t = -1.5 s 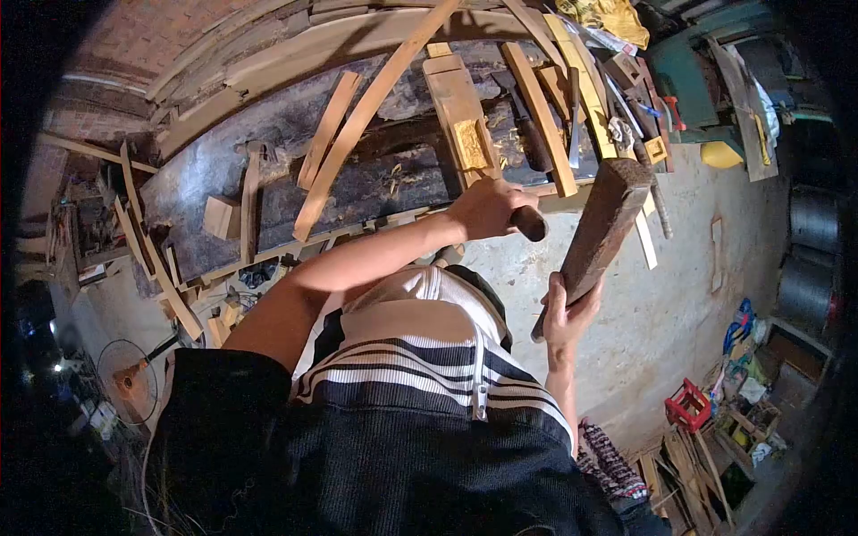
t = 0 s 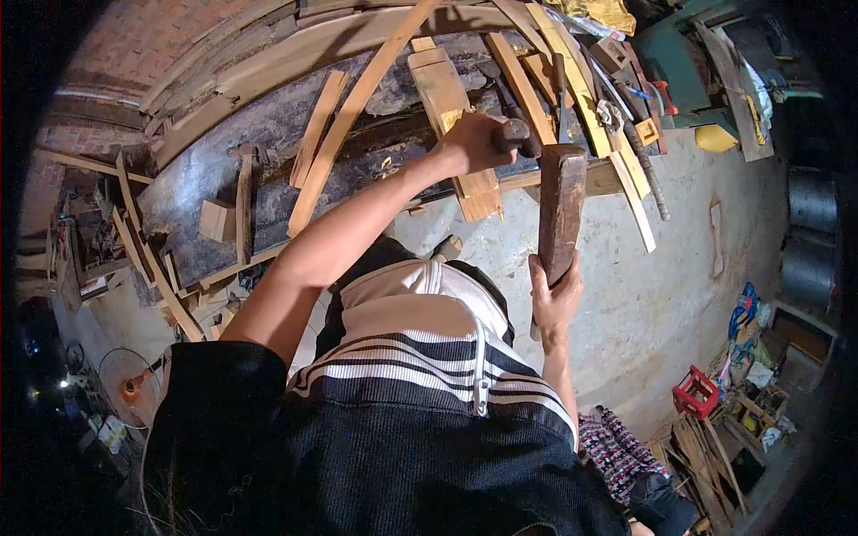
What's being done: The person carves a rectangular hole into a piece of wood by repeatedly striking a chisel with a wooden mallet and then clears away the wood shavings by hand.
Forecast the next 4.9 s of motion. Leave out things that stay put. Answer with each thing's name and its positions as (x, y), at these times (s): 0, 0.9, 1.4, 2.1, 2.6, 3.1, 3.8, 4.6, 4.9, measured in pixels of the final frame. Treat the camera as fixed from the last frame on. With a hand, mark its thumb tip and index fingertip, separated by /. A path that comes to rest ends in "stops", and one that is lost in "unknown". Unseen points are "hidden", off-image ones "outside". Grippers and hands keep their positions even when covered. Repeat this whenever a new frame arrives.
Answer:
wooden mallet: (559, 225) (564, 229) (566, 220) (562, 236) (566, 221) (558, 216) (561, 199) (566, 235) (574, 220)
wood-handled chisel: (499, 137) (522, 198) (489, 127) (513, 206) (506, 156) (494, 131) (490, 129) (523, 193) (505, 132)
left hand: (511, 155)/(509, 141) (524, 207)/(525, 197) (500, 142)/(496, 130) (520, 213)/(525, 200) (511, 171)/(512, 160) (505, 152)/(503, 139) (506, 147)/(499, 135) (535, 205)/(544, 191) (514, 149)/(514, 136)
right hand: (533, 259)/(559, 247) (536, 257)/(555, 250) (539, 250)/(556, 246) (529, 263)/(547, 254) (534, 251)/(554, 247) (533, 247)/(551, 238) (531, 235)/(551, 233) (534, 264)/(552, 253) (543, 250)/(561, 240)

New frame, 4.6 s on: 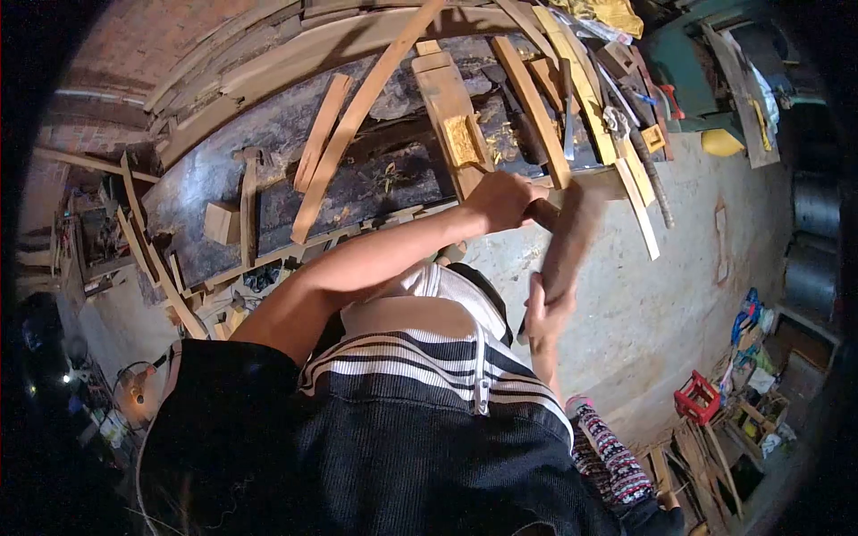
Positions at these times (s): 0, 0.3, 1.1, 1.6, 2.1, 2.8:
wooden mallet: (568, 247) (576, 232) (554, 210) (559, 231) (569, 225) (554, 222)
wood-handled chisel: (526, 204) (509, 141) (516, 185) (524, 206) (499, 137) (518, 196)
left hand: (537, 216)/(547, 202) (518, 158)/(518, 145) (530, 206)/(531, 186) (531, 221)/(531, 208) (513, 153)/(506, 142) (518, 207)/(522, 192)
right hand: (536, 275)/(554, 264) (545, 261)/(563, 251) (530, 247)/(555, 239) (531, 262)/(553, 258) (539, 259)/(558, 247) (534, 262)/(558, 248)

